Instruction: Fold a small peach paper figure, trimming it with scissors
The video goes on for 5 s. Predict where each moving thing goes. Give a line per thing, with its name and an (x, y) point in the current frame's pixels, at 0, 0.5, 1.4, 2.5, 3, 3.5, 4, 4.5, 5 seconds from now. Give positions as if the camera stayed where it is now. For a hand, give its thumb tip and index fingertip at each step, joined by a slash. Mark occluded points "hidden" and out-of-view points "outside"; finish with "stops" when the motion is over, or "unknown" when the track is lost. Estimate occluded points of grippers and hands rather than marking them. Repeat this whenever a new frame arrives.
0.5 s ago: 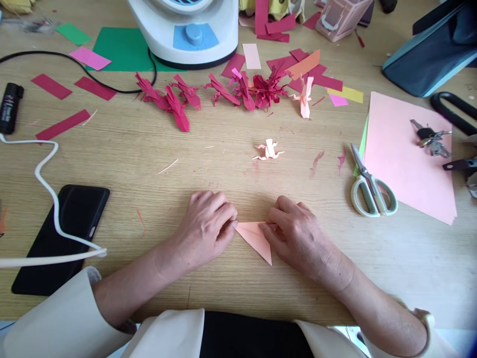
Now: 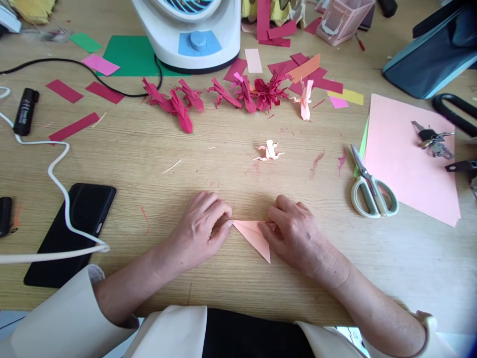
folded peach paper: (255, 236) (255, 236) (256, 236) (259, 237) (260, 237) (263, 236) (261, 240) (263, 236) (269, 237)
left hand: (228, 220)/(227, 226) (231, 221)/(232, 226) (231, 219)/(231, 227) (230, 250)/(252, 231) (226, 250)/(252, 232) (246, 259)/(258, 232) (254, 265)/(258, 230) (252, 265)/(257, 232) (260, 229)/(255, 231)
right hand: (266, 221)/(272, 231) (266, 221)/(273, 231) (265, 221)/(273, 232) (265, 218)/(272, 228) (265, 218)/(272, 227) (279, 211)/(273, 214) (271, 242)/(264, 237) (279, 256)/(272, 234) (291, 247)/(289, 233)

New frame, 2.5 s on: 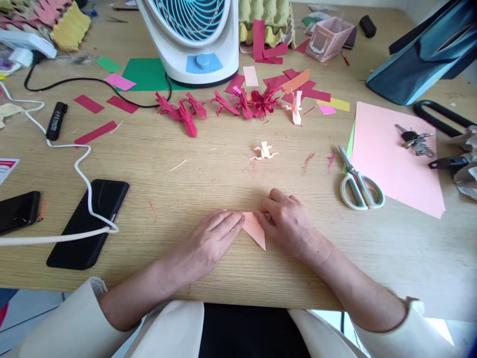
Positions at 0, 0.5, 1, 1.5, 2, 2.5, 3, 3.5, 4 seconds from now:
folded peach paper: (255, 227) (255, 227) (259, 226) (257, 229) (258, 226) (263, 225) (258, 181) (258, 193) (257, 192)
left hand: (228, 238)/(248, 221) (225, 238)/(248, 222) (243, 247)/(254, 222) (250, 253)/(254, 220) (249, 253)/(253, 222) (255, 218)/(250, 220) (258, 189)/(242, 194) (258, 196)/(242, 203) (257, 194)/(240, 203)
right hand: (260, 210)/(267, 220) (261, 210)/(267, 218) (273, 204)/(268, 207) (265, 229)/(260, 226) (273, 243)/(266, 224) (283, 234)/(281, 221) (256, 188)/(267, 194) (257, 193)/(265, 198) (258, 192)/(262, 199)

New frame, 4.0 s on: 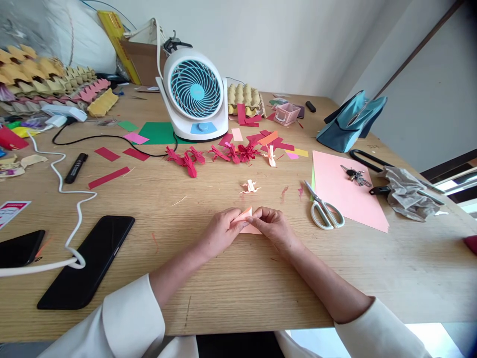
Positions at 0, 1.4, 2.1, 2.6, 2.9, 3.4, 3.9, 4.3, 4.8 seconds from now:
folded peach paper: (247, 218) (248, 223) (248, 228) (252, 218) (252, 219) (248, 225) (248, 222) (244, 219) (239, 224)
left hand: (248, 220)/(234, 228) (251, 220)/(233, 229) (245, 226)/(230, 231) (244, 217)/(238, 227) (243, 215)/(239, 227) (244, 220)/(237, 226) (241, 216)/(234, 222) (234, 207)/(230, 218) (231, 206)/(227, 220)
right hand: (248, 217)/(252, 224) (246, 219)/(252, 224) (260, 208)/(262, 215) (257, 209)/(265, 221) (254, 212)/(261, 221) (246, 220)/(256, 226) (248, 219)/(258, 225) (254, 211)/(260, 225) (249, 222)/(256, 228)

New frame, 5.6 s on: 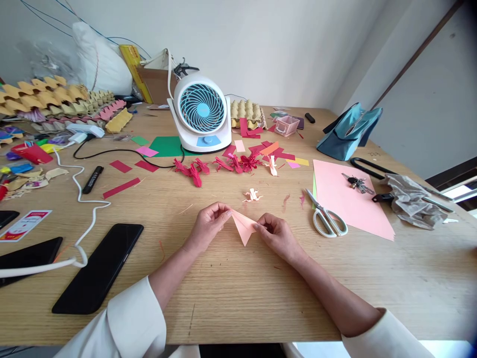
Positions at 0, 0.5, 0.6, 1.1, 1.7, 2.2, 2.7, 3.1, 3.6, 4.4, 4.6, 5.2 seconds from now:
folded peach paper: (243, 226) (243, 228) (242, 228) (243, 227) (243, 229) (242, 229) (242, 234) (237, 238) (237, 238) (240, 235) (242, 236) (249, 238)
left hand: (232, 211)/(230, 214) (236, 211)/(230, 217) (236, 212)/(231, 218) (236, 212)/(232, 218) (242, 220)/(239, 223) (236, 215)/(233, 224) (237, 223)/(233, 230) (230, 226)/(226, 232) (232, 223)/(226, 231) (233, 236)/(244, 240) (234, 239)/(245, 241) (243, 251)/(252, 239)
right hand: (253, 224)/(260, 232) (253, 227)/(259, 234) (253, 226)/(259, 234) (253, 226)/(260, 233) (252, 226)/(259, 234) (251, 227)/(259, 235) (253, 227)/(257, 234) (254, 234)/(246, 235) (251, 240)/(249, 243) (256, 244)/(252, 243) (256, 247)/(250, 245) (263, 233)/(268, 242)

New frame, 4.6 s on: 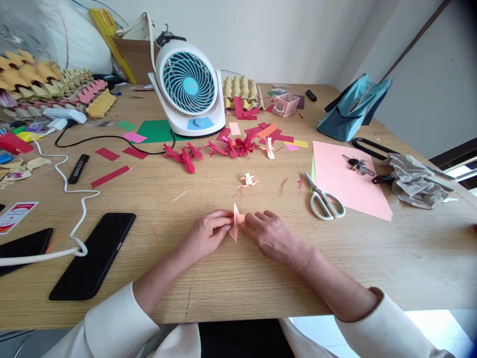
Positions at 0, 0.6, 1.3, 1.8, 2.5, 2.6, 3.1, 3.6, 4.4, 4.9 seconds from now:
left hand: (228, 225)/(239, 227) (238, 236)/(247, 224) (243, 251)/(247, 220) (245, 250)/(245, 219) (246, 262)/(252, 226) (247, 262)/(251, 223) (243, 245)/(245, 222) (234, 228)/(243, 221) (229, 233)/(241, 218) (230, 232)/(242, 219)
right hand: (251, 232)/(245, 231) (257, 218)/(262, 227) (260, 211)/(260, 217) (263, 209)/(260, 212) (260, 210)/(261, 212) (259, 211)/(262, 212) (256, 214)/(257, 208) (259, 213)/(258, 206) (253, 215)/(255, 216) (251, 217)/(250, 219)

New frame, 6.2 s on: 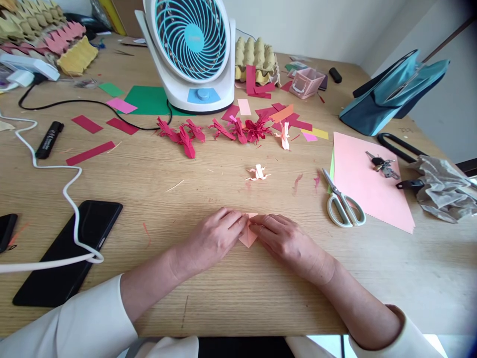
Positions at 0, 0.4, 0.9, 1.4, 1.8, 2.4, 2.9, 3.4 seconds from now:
left hand: (241, 231)/(250, 220) (240, 233)/(250, 218) (240, 233)/(252, 220) (239, 233)/(251, 220) (236, 233)/(252, 219) (237, 233)/(253, 221) (237, 233)/(254, 219) (240, 243)/(254, 226)
right hand: (259, 237)/(250, 232) (260, 238)/(252, 233) (262, 238)/(253, 235) (263, 240)/(256, 238) (261, 240)/(255, 238) (261, 240)/(256, 239) (262, 240)/(258, 241) (269, 243)/(266, 249)

